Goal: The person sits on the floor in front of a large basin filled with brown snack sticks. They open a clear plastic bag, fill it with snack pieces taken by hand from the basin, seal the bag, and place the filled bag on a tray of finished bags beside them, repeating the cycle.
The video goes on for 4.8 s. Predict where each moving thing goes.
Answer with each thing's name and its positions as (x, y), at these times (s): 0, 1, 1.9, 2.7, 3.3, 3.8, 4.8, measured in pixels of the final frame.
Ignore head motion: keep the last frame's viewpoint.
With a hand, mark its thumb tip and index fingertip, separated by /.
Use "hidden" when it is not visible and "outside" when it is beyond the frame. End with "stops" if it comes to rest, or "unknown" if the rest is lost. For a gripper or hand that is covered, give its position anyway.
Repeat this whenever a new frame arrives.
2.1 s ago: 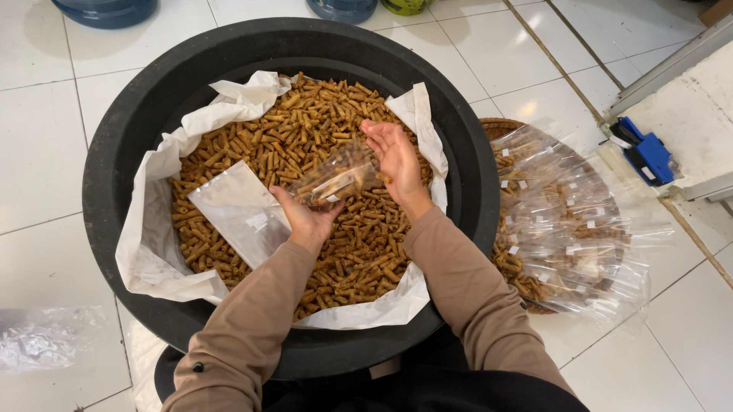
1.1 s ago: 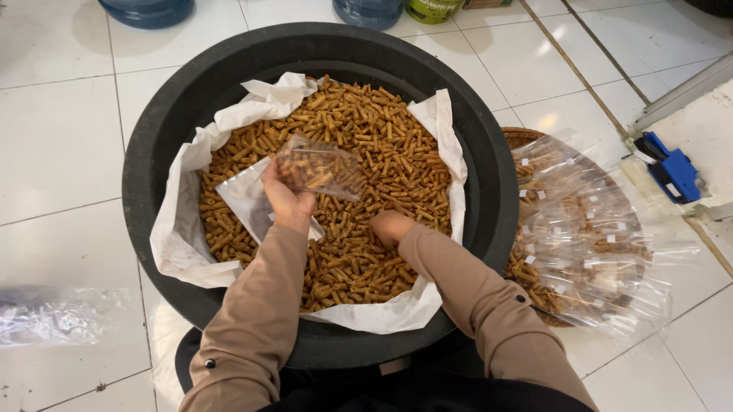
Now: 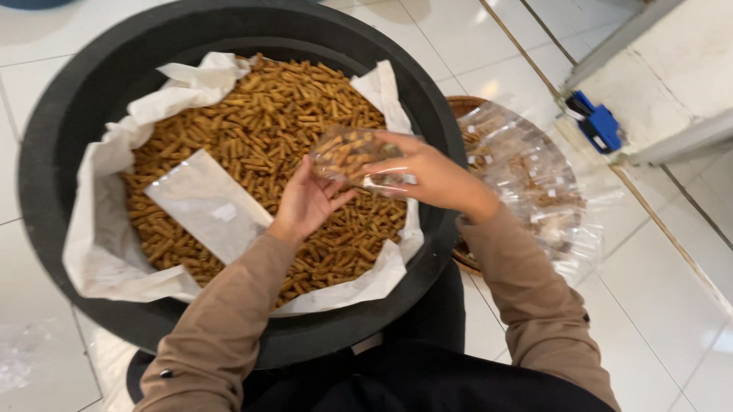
clear plastic bag: (360, 161) (485, 146) hidden hidden hidden hidden hidden
clear plastic bag: hidden hidden hidden hidden hidden (191, 170) (226, 138)
stack of empty plastic bags: (210, 206) (222, 206) (162, 147) (168, 209) (201, 221) (182, 209) (182, 209)
left hand: (303, 160)/(330, 159) (218, 185)/(147, 147) (165, 175)/(160, 174) (222, 197)/(213, 221) (211, 168)/(158, 127) (125, 158)/(125, 158) (225, 133)/(236, 142)
right hand: (388, 197)/(365, 170) (469, 164)/(455, 157) (347, 107)/(341, 94) (313, 177)/(304, 164) (322, 179)/(315, 167) (326, 181)/(322, 168) (309, 148)/(307, 139)

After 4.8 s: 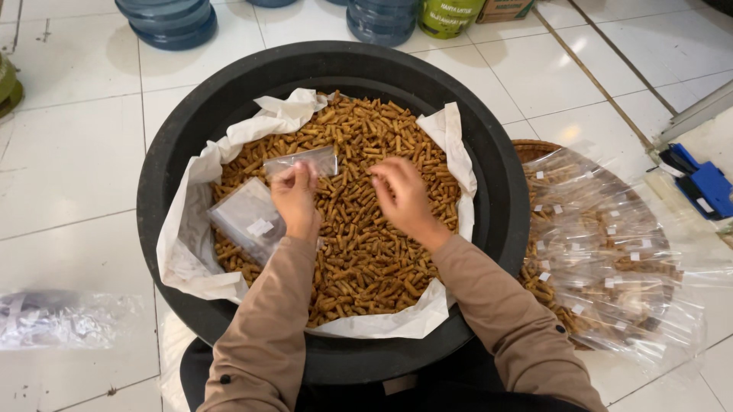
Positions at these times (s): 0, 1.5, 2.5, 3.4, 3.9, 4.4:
clear plastic bag: (301, 165) (350, 206) (342, 175) (346, 174) (333, 170) (335, 156)
handful of brown snack sticks: hidden hidden hidden (424, 174) (358, 151) hidden
left hand: (301, 161)/(308, 168) (344, 172)/(315, 154) (287, 171)/(310, 179) (292, 174)/(314, 181) (293, 176)/(321, 170) (278, 173)/(313, 162)
right hand: (372, 181)/(371, 172) (343, 225)/(333, 186) (424, 305)/(386, 274) (420, 184)/(416, 176) (356, 167)/(340, 148) (372, 262)/(374, 232)

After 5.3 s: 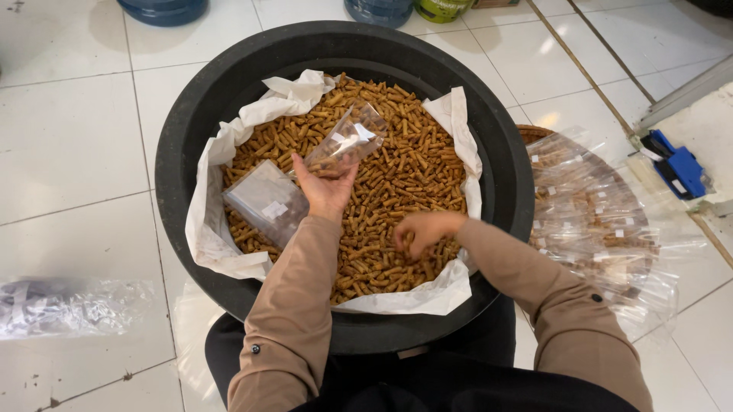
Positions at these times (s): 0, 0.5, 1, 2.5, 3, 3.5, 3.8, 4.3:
clear plastic bag: (346, 142) (355, 152) (350, 141) (357, 149) (383, 154) (570, 158) (585, 180) (555, 181)
stack of empty plastic bags: (268, 203) (268, 203) (268, 203) (268, 203) (268, 203) (268, 203) (280, 213) (290, 212)
handful of brown snack sticks: (410, 241) (392, 117) (368, 116) hidden hidden hidden hidden hidden
left hand: (293, 153)/(324, 148) (309, 156)/(338, 153) (299, 160)/(331, 147) (309, 161)/(335, 150) (327, 141)/(352, 134) (376, 181)/(365, 166) (300, 187)/(271, 160) (271, 202)/(233, 176)
right hand: (414, 256)/(403, 249) (391, 143)/(382, 122) (380, 121)/(361, 96) (382, 116)/(375, 114) (406, 192)/(381, 166) (574, 193)/(580, 149) (594, 215)/(601, 179) (518, 209)/(500, 185)

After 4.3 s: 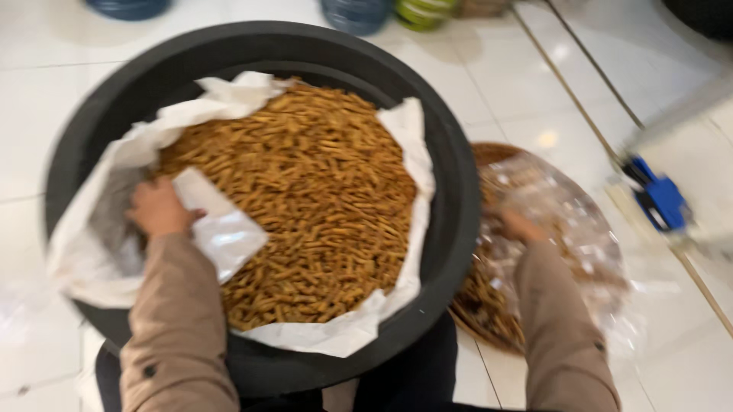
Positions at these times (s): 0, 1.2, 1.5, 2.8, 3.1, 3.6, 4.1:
clear plastic bag: hidden (259, 145) (239, 154) (243, 175) (253, 170) (268, 164) (271, 163)
stack of empty plastic bags: (215, 223) (169, 223) stops
left hand: (208, 210)/(166, 180) (263, 146)/(266, 150) (295, 157)/(275, 152) (186, 136)/(188, 142) (176, 150)/(220, 157) (190, 151)/(235, 163) (191, 152)/(241, 160)
right hand: (479, 232)/(461, 204) (275, 200)/(266, 176) (301, 191)/(298, 154) (305, 187)/(303, 184) (293, 243)/(308, 205) (319, 305)/(311, 254) (340, 294)/(321, 270)

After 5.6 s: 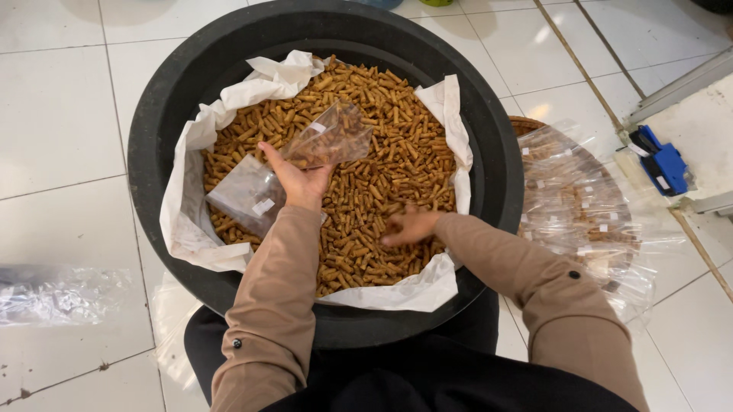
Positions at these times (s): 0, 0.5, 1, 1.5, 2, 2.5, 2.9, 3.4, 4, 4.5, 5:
clear plastic bag: (328, 140) (330, 141) (338, 140) (336, 142) (321, 134) (330, 136) (344, 143) (332, 151) (357, 154) (427, 156) (563, 168)
handful of brown snack sticks: hidden (388, 260) (409, 134) (359, 125) hidden hidden hidden hidden hidden hidden hidden
handful of brown snack sticks: hidden hidden hidden hidden hidden (399, 215) (384, 90) (417, 133) hidden hidden hidden
left hand: (256, 144)/(291, 128) (259, 145)/(295, 129) (264, 145)/(297, 137) (264, 152)/(302, 141) (252, 155)/(292, 126) (259, 155)/(283, 138) (275, 155)/(304, 145) (273, 150)/(296, 129) (320, 138)/(332, 131) (398, 176)/(413, 175) (328, 195)/(310, 163)
right hand: (386, 246)/(390, 220) (401, 283)/(371, 253) (410, 154)/(401, 131) (360, 111)/(359, 99) (361, 271)/(340, 232) (399, 233)/(390, 222) (370, 105)/(372, 94) (412, 147)/(405, 140) (382, 160)/(383, 155) (448, 197)/(449, 142) (562, 192)/(576, 157)

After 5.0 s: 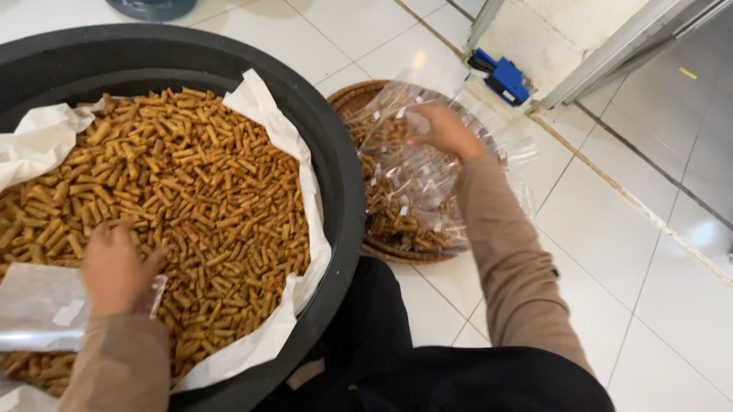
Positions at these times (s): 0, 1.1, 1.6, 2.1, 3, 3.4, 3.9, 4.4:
clear plastic bag: hidden (88, 235) (113, 184) (192, 222) (217, 212) (124, 200) (43, 163) (63, 194)
left hand: (168, 249)/(126, 225) (74, 225)/(80, 223) (54, 186)/(33, 171) (229, 209)/(238, 201) (176, 214)/(175, 195) (61, 196)/(77, 212) (128, 188)/(106, 204) (138, 194)/(75, 175)
right hand: (408, 145)/(405, 107) (314, 80)/(308, 67) (148, 170)/(139, 143) (249, 126)/(253, 98) (237, 112)/(246, 102) (209, 134)/(207, 120) (142, 225)/(123, 209) (169, 207)/(131, 179)

